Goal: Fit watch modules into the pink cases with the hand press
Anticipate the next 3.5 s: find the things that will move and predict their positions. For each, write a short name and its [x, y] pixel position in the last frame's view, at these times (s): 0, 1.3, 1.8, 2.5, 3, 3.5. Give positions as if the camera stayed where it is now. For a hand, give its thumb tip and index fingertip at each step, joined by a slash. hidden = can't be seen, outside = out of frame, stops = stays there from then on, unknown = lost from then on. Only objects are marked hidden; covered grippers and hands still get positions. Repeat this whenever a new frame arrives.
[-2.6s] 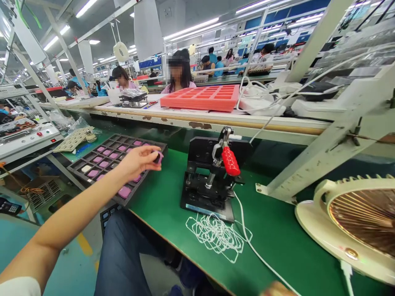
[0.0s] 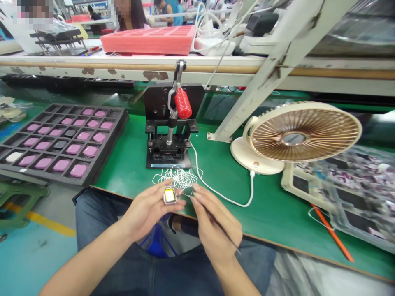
pink watch case: [170, 196] hidden hidden [178, 217] [173, 204] [161, 198]
black tweezers: [217, 224] outside outside outside [194, 250] [197, 219]
pink watch back cover: hidden hidden hidden outside [176, 217] [171, 216]
right hand: [194, 202]/[192, 196] outside outside outside [175, 222]/[169, 217] [173, 211]/[167, 223]

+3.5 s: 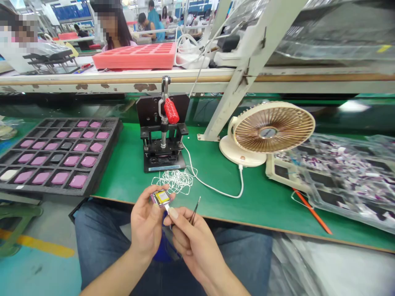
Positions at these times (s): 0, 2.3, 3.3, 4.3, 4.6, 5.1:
pink watch case: [161, 197] [226, 263] [174, 230] [170, 221] [169, 226] [171, 228]
black tweezers: [194, 213] outside [211, 260] [187, 261] [186, 244] [185, 248]
pink watch back cover: [171, 213] hidden [181, 232] [172, 221] [170, 225] [172, 227]
left hand: [158, 202]/[157, 188] [221, 258]/[220, 243] [177, 244]/[176, 216] [165, 220]/[169, 208] [162, 220]/[164, 208] [165, 225]/[165, 213]
right hand: [173, 208]/[169, 221] outside [185, 244]/[182, 234] [179, 236]/[173, 225] [172, 236]/[173, 230] [172, 237]/[170, 235]

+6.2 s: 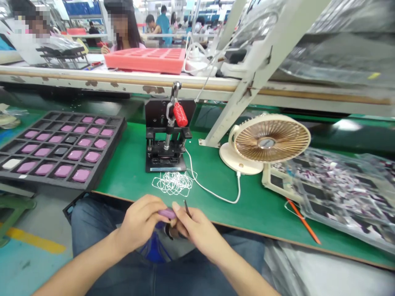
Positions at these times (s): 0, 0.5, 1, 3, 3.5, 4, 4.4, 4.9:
pink watch case: [167, 214] [161, 176] [138, 174] hidden [163, 153] hidden hidden hidden
black tweezers: [187, 210] [176, 138] hidden [63, 102] [172, 48] [187, 146] [204, 172] [190, 133]
red-handled press lever: [180, 114] [179, 124] [170, 61] [170, 61] [173, 59] [178, 112] [183, 116] [178, 114]
pink watch back cover: [167, 213] [161, 175] [138, 173] hidden [163, 152] hidden hidden hidden
pink watch case: hidden hidden [164, 153] hidden [99, 122] stops
left hand: [161, 211]/[167, 209] [164, 174]/[168, 175] [137, 175]/[140, 173] unknown
right hand: [172, 202]/[178, 228] [171, 117]/[165, 108] [168, 161]/[162, 155] [60, 105]/[71, 110] [162, 55]/[171, 70] [178, 122]/[176, 105] [189, 154]/[189, 155] [170, 129]/[176, 102]

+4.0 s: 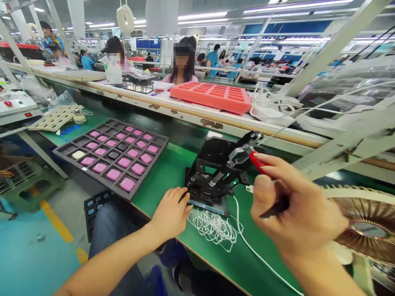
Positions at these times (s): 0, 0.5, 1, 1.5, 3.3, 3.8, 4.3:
pink watch case: hidden hidden hidden hidden [157, 167] [110, 128] hidden
black tweezers: [275, 210] [284, 247] [280, 195] hidden hidden hidden [183, 212]
red-handled press lever: [259, 162] [260, 167] [254, 162] hidden [282, 104] stops
pink watch back cover: hidden hidden hidden hidden [157, 166] [110, 127] hidden
left hand: [190, 207]/[191, 195] [186, 206]/[193, 197] [194, 202]/[193, 198] [202, 203]/[203, 198] [157, 171]/[158, 159] [116, 125]/[116, 124] [106, 129]/[105, 127]
right hand: [263, 176]/[265, 159] [263, 214]/[258, 212] [252, 181]/[263, 153] unknown

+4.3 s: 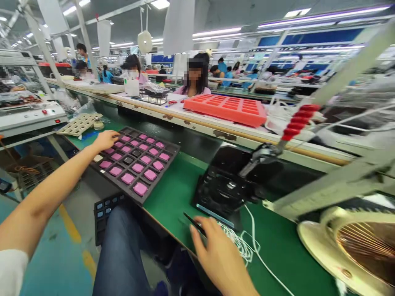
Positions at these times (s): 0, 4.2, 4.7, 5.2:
black tweezers: [195, 224] [173, 199] [173, 199] [174, 195]

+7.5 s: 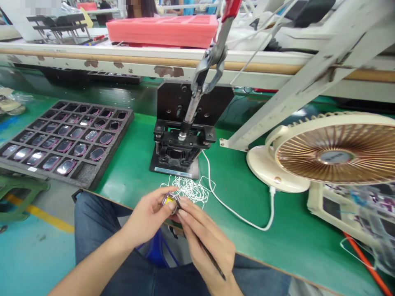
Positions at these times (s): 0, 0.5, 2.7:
black tweezers: [207, 251] [219, 217] outside
pink watch case: [171, 203] [160, 195] [180, 248]
left hand: [179, 202]/[179, 188] [159, 189]/[164, 180] [179, 243]/[176, 222]
right hand: [184, 220]/[178, 213] [199, 200]/[197, 195] outside

